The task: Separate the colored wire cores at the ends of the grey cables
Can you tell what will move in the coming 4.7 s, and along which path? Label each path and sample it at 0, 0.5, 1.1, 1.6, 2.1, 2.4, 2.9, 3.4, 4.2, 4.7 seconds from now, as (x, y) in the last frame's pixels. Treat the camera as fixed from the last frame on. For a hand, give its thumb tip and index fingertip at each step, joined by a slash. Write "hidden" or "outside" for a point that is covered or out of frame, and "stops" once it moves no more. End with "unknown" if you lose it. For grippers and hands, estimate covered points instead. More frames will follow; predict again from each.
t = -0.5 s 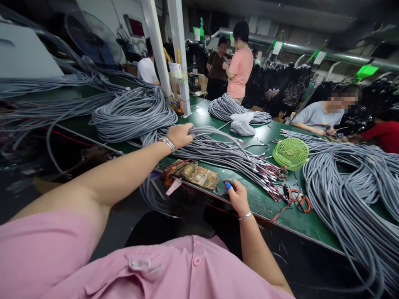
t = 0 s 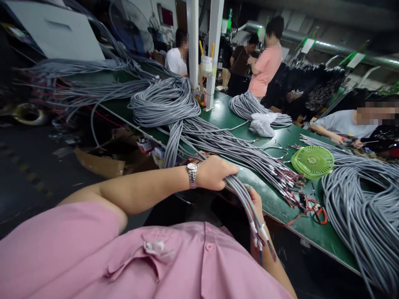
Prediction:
bunch of grey cables: (229, 179) (203, 204) (170, 202) (172, 208) (165, 195) (165, 186) (163, 189) (169, 195) (169, 194) (173, 194)
left hand: (226, 181)/(230, 179) (203, 209)/(203, 210) (174, 213)/(179, 209) (183, 211)/(175, 219) (176, 194)/(180, 202) (175, 184)/(177, 194) (176, 183)/(181, 183) (182, 192)/(189, 192) (185, 195)/(184, 200) (189, 195)/(188, 200)
right hand: (239, 195)/(238, 188) (231, 207)/(236, 186) (162, 186)/(167, 177) (172, 197)/(174, 190) (191, 188)/(190, 180) (181, 200)/(183, 199) (181, 204)/(184, 198) (174, 209)/(178, 210) (188, 195)/(189, 191) (191, 190)/(193, 192)

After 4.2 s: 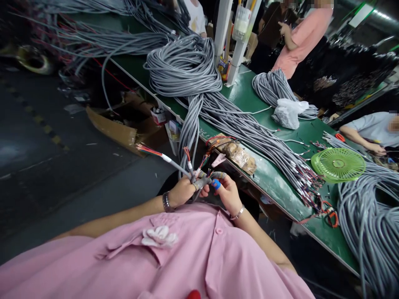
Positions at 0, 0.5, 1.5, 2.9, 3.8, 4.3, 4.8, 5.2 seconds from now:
bunch of grey cables: (193, 178) (197, 178) (195, 175) (198, 163) (201, 165) (196, 167) stops
left hand: (209, 181)/(207, 186) (214, 182)/(211, 186) (210, 180)/(208, 183) (209, 171)/(206, 172) (210, 173)/(208, 174) stops
right hand: (213, 182)/(212, 177) (215, 177)/(216, 179) (214, 173)/(213, 176) (224, 157)/(216, 162) (226, 156)/(218, 158) (224, 158)/(217, 161) (226, 154)/(216, 158) (226, 153)/(217, 158)

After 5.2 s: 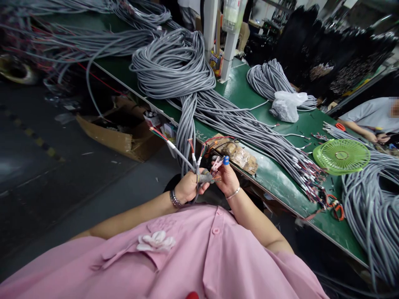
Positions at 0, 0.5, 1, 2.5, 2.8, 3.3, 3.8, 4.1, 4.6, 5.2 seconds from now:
bunch of grey cables: (197, 172) (195, 172) (196, 173) (194, 174) (193, 176) (194, 174) (195, 174) (192, 178) (195, 183) (194, 183)
left hand: (212, 176)/(208, 180) (209, 177)/(206, 180) (211, 177)/(208, 181) (210, 177)/(208, 181) (212, 178)/(207, 183) (212, 175)/(209, 179) (213, 175)/(209, 179) (209, 179)/(204, 184) (209, 186)/(206, 191) (208, 186)/(205, 189)
right hand: (225, 155)/(216, 160) (225, 155)/(216, 159) (228, 156)/(217, 160) (229, 156)/(218, 160) (224, 160)/(217, 161) (227, 159)/(217, 168) (226, 156)/(216, 159) (225, 166)/(214, 169) (210, 181)/(212, 181) (209, 181)/(211, 182)

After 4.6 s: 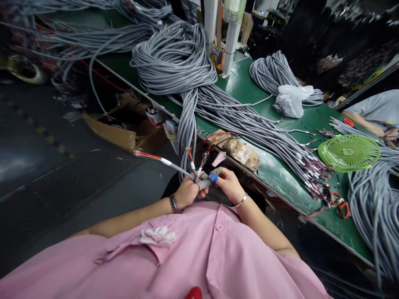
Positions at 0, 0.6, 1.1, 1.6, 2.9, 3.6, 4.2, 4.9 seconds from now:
left hand: (210, 183)/(207, 187) (209, 182)/(206, 185) (209, 182)/(206, 186) (209, 182)/(205, 186) (208, 181)/(207, 182) (206, 178)/(202, 182) (207, 180)/(204, 184) (205, 175)/(203, 179)
right hand: (210, 177)/(213, 177) (210, 178)/(212, 178) (211, 178)/(212, 177) (215, 173)/(214, 173) (210, 175)/(213, 175) (211, 174)/(212, 174) (212, 172)/(211, 173) (224, 163)/(217, 166)

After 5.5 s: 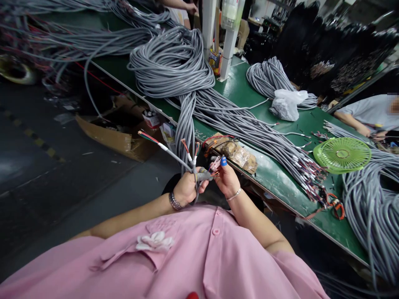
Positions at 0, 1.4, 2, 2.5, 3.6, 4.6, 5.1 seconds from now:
bunch of grey cables: (195, 173) (193, 182) (193, 182) (189, 180) (191, 180) (193, 183) (188, 180)
left hand: (210, 174)/(206, 177) (209, 185)/(205, 188) (209, 185)/(204, 188) (206, 183)/(202, 186) (206, 182)/(206, 184) (207, 187)/(205, 189) (206, 181)/(203, 186)
right hand: (224, 157)/(215, 161) (211, 181)/(212, 180) (209, 181)/(212, 181) (221, 172)/(218, 173) (209, 179)/(211, 179) (208, 181)/(209, 181) (223, 165)/(218, 169)

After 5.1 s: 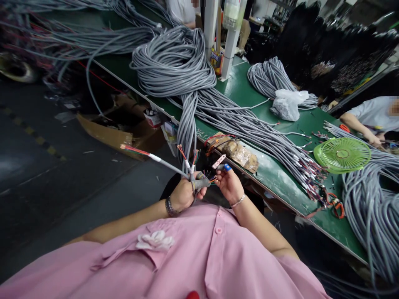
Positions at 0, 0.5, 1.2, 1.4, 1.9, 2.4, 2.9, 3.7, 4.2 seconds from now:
bunch of grey cables: (191, 178) (198, 169) (193, 174) (195, 177) (196, 180) (193, 177) (194, 173) (198, 170) (197, 171)
left hand: (208, 179)/(205, 185) (213, 172)/(210, 175) (210, 176)/(207, 181) (211, 179)/(208, 183) (210, 181)/(207, 187) (209, 178)/(207, 182) (210, 175)/(208, 180) (213, 173)/(212, 176) (212, 174)/(211, 179)
right hand: (225, 164)/(220, 168) (225, 156)/(219, 161) (227, 165)/(216, 172) (217, 177)/(216, 176) (212, 177)/(214, 178) (212, 175)/(213, 177) (231, 157)/(218, 163) (228, 154)/(216, 160) (233, 155)/(216, 159)

